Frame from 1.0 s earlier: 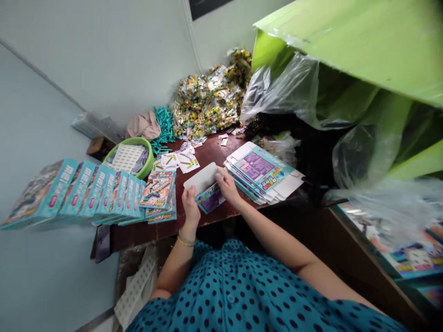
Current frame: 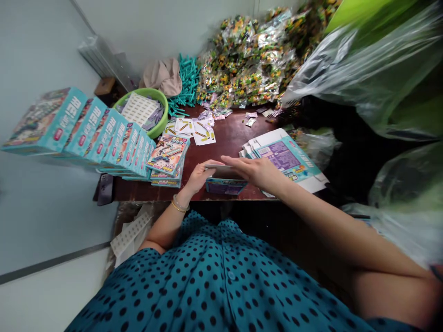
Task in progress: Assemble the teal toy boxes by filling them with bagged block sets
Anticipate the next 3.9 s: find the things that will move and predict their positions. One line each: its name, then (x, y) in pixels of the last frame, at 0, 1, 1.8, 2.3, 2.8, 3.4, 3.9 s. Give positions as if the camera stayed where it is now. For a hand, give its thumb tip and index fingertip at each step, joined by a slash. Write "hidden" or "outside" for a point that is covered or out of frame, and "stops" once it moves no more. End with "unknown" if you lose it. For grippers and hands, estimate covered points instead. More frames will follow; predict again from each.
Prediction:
teal toy box: (226, 180) (225, 178) (205, 153) (157, 157) (158, 153) stops
teal toy box: (284, 159) (284, 159) (284, 159) (284, 159) (284, 159) (277, 160) (307, 141)
left hand: (217, 168)/(222, 166) (218, 183)/(215, 170) (163, 180)/(160, 168) (161, 184)/(142, 176) (186, 196)/(180, 184) (249, 163)/(252, 164) (271, 174)/(268, 162)
right hand: (234, 169)/(220, 159) (231, 178)/(219, 166) (217, 138)/(219, 128) (175, 137)/(174, 140) (230, 155)/(240, 143) (255, 178)/(251, 166) (307, 155)/(304, 143)

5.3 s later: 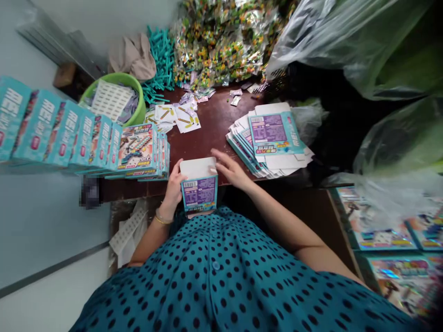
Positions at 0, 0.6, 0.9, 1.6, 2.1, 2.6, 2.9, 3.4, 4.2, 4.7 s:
teal toy box: (199, 189) (202, 191) (203, 189) (199, 187) (194, 145) (192, 151) (193, 169) (182, 158) (206, 155) (191, 145)
small paper label: (235, 101) (235, 101) (235, 101) (235, 101) (235, 101) (221, 121) (219, 151) (218, 178) hidden hidden
left hand: (189, 176)/(185, 160) (192, 173)/(197, 168) (189, 171)/(196, 164) (181, 175)/(188, 173) (203, 171)/(199, 157) (214, 164)/(215, 156) (215, 188)/(217, 182) (165, 159)/(170, 163) (208, 179)/(214, 174) (191, 170)/(196, 163)
right hand: (213, 165)/(207, 160) (206, 174)/(198, 169) (203, 172)/(196, 169) (212, 178)/(210, 165) (205, 135)/(203, 130) (218, 128)/(217, 128) (222, 158)/(216, 153) (224, 189)/(217, 180) (259, 80)/(263, 72) (193, 129)/(193, 131)

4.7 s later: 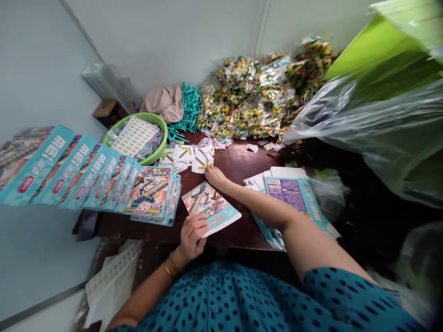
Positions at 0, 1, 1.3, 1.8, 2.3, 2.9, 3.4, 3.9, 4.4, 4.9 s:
teal toy box: (210, 208) (204, 253) (196, 232) (196, 217) (194, 217) (209, 195) stops
bag of colorful blocks: hidden hidden hidden hidden hidden hidden hidden (243, 111) (206, 197) (200, 200)
white instruction sheet: (202, 162) (206, 184) (205, 185) (216, 215) (158, 296) hidden hidden hidden hidden hidden
black block plates: hidden hidden hidden hidden hidden (278, 149) (227, 170) (205, 191) hidden hidden
left hand: (204, 235)/(211, 230) (178, 272)/(186, 271) (168, 237)/(176, 234) (169, 217)/(176, 219) (169, 213)/(176, 215) (228, 224)/(225, 208) (215, 178)/(212, 168) (205, 188)/(205, 185) (207, 193)/(207, 194) (202, 196)/(204, 195)
right hand: (208, 175)/(207, 175) (207, 179)/(209, 178) (219, 169)/(220, 173) (237, 170)/(239, 175) (202, 221)/(197, 216) (284, 140)/(296, 133) (229, 164)/(230, 169) (250, 119)/(247, 109) (199, 134)/(196, 132) (202, 129)/(199, 130)

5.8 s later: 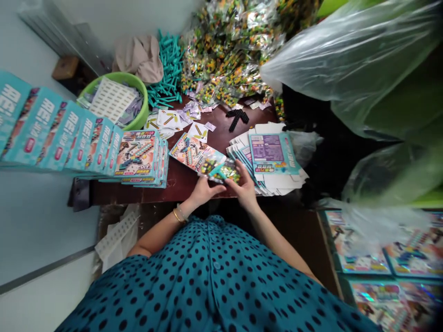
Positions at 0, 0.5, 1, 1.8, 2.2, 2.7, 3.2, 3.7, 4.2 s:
teal toy box: (195, 155) (204, 147) (203, 152) (202, 156) (201, 164) (197, 168) (195, 168) (207, 166) (201, 142)
bag of colorful blocks: (220, 171) (227, 154) (220, 151) hidden hidden hidden hidden hidden hidden
teal plastic pen tube: (217, 171) (225, 154) (213, 170) hidden hidden hidden hidden hidden hidden
left hand: (224, 182)/(218, 169) (201, 156)/(206, 143) (211, 160)/(213, 145) (178, 146)/(185, 142) (180, 165)/(184, 158) (192, 161)/(194, 149) (179, 163)/(189, 153) (203, 178)/(195, 167) (189, 190)/(195, 182)
right hand: (226, 179)/(235, 159) (235, 162)/(245, 139) (219, 151)/(233, 119) (210, 154)/(215, 130) (217, 149)/(207, 139) (208, 161)/(195, 155) (203, 160)/(195, 155) (210, 168)/(228, 142) (213, 130)/(214, 116)

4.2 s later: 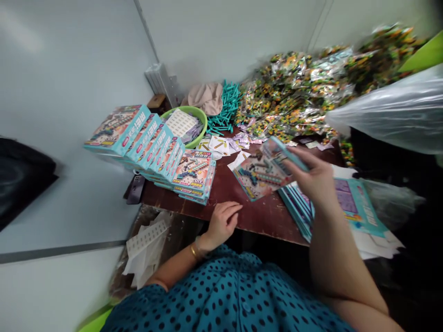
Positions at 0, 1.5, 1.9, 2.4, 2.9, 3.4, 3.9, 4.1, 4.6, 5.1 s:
teal toy box: (269, 170) (192, 163) stops
teal toy box: (352, 205) (254, 199) (246, 216) (241, 225) (244, 229) (242, 234) (247, 222) (270, 200) (237, 200) (250, 180)
small paper label: (261, 155) (261, 155) (261, 155) (261, 155) (261, 155) (261, 155) (261, 155) (261, 155) (260, 156) (280, 172)
left hand: (237, 213)/(244, 207) (247, 202)/(243, 195) (237, 197)/(222, 179) (230, 199)/(228, 188) (236, 206)/(243, 201) (232, 214)/(234, 211) (230, 200)/(233, 195) (226, 197)/(224, 182) (269, 228)/(271, 211) (236, 177)/(239, 177)
right hand: (278, 160)/(280, 149) (262, 216)/(278, 197) (261, 215)/(256, 201) (261, 205)/(253, 206) (252, 206)/(245, 203) (249, 222)/(240, 213) (262, 220)/(270, 195) (253, 221)/(256, 201) (264, 156)/(260, 155) (284, 167)/(272, 163)

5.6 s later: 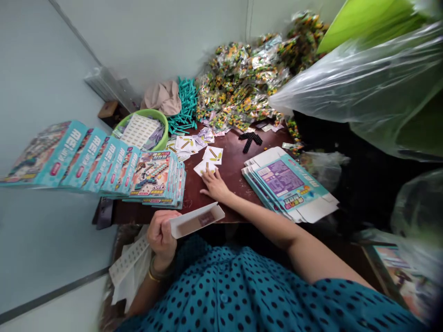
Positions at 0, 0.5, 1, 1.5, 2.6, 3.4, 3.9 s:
teal toy box: (197, 220) (185, 213) (195, 222) (201, 208) (212, 179) stops
white instruction sheet: (204, 169) (236, 204) (213, 152) (254, 157) hidden hidden hidden
black block plates: (250, 139) (250, 139) (250, 139) (250, 139) (210, 163) hidden hidden
left hand: (164, 219)/(175, 221) (153, 214)/(163, 214) (164, 223)/(175, 222) (173, 194)/(181, 195) (221, 161)/(218, 164) (216, 178)/(218, 177) (210, 185)/(211, 180)
right hand: (202, 188)/(201, 177) (248, 205)/(246, 205) (218, 166)/(221, 168) (244, 159)/(243, 161) (225, 135)/(225, 126) (261, 131)/(262, 129) (191, 126)/(186, 124)

